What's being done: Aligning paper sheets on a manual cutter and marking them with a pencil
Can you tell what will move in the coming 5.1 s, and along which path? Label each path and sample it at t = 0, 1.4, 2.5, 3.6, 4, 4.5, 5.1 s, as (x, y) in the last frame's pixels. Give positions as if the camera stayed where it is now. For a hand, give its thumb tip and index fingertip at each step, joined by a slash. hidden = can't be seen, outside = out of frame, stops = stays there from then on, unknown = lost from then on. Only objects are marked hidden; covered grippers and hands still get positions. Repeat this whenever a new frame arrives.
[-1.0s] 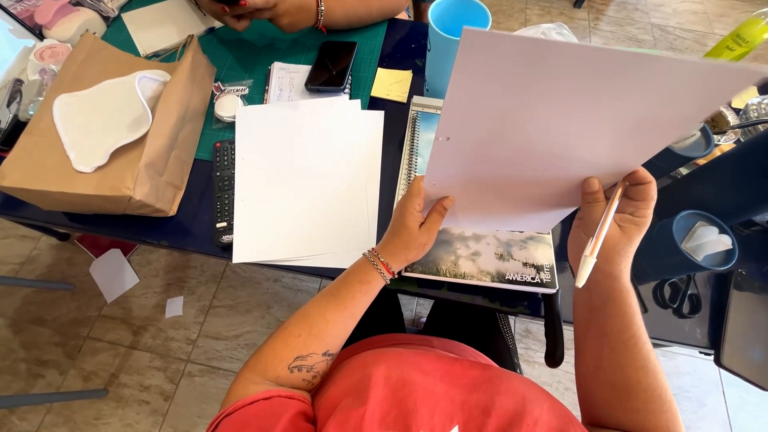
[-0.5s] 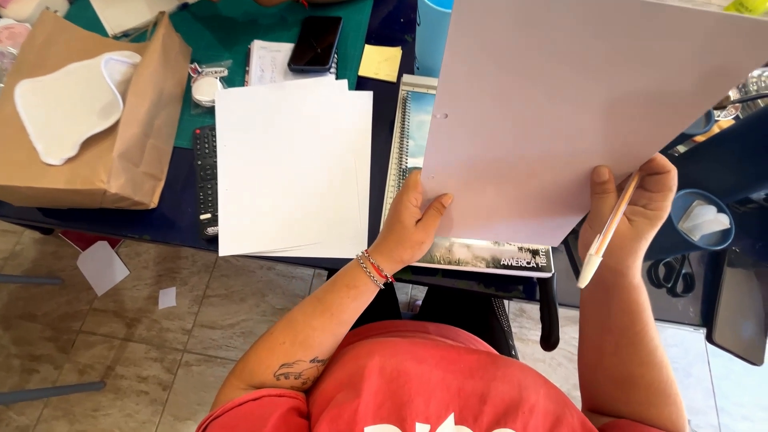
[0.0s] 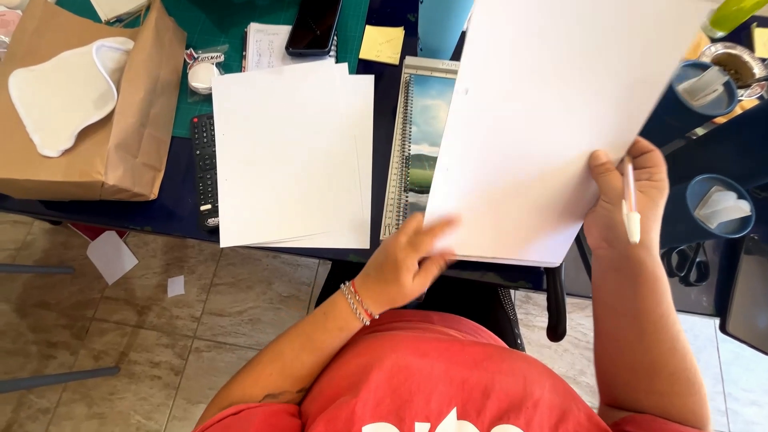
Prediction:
orange pen with white cap: (630, 198) (499, 170) (500, 179) (497, 123) stops
white sheet with soccer player print on one side: (546, 132) (483, 177) (474, 173) stops
left hand: (445, 252)/(452, 214) (428, 252)/(441, 243) stops
right hand: (597, 156)/(620, 139) (440, 199)/(441, 186) (448, 200)/(447, 194) (447, 147)/(445, 141) stops

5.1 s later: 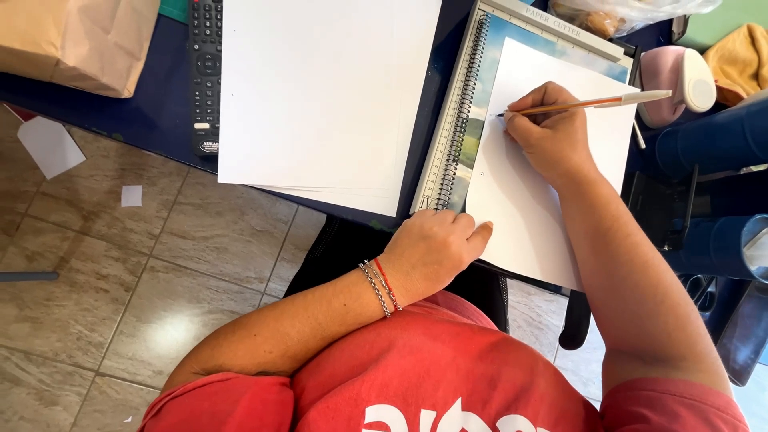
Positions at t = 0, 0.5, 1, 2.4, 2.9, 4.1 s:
orange pen with white cap: (584, 104) (578, 107) (660, 177) (658, 365) (677, 355) hidden
white sheet with soccer player print on one side: (551, 160) (553, 163) (558, 168) (599, 201) (618, 174) outside
left hand: (467, 237)/(486, 227) (477, 244)/(484, 230) (476, 244)/(488, 228) (477, 253)/(473, 224) (481, 316)/(515, 268) outside
right hand: (511, 117)/(517, 113) (510, 123)/(512, 114) (609, 124)/(589, 113) (679, 316)/(677, 325) (728, 299)/(739, 308) (678, 314)/(679, 286)

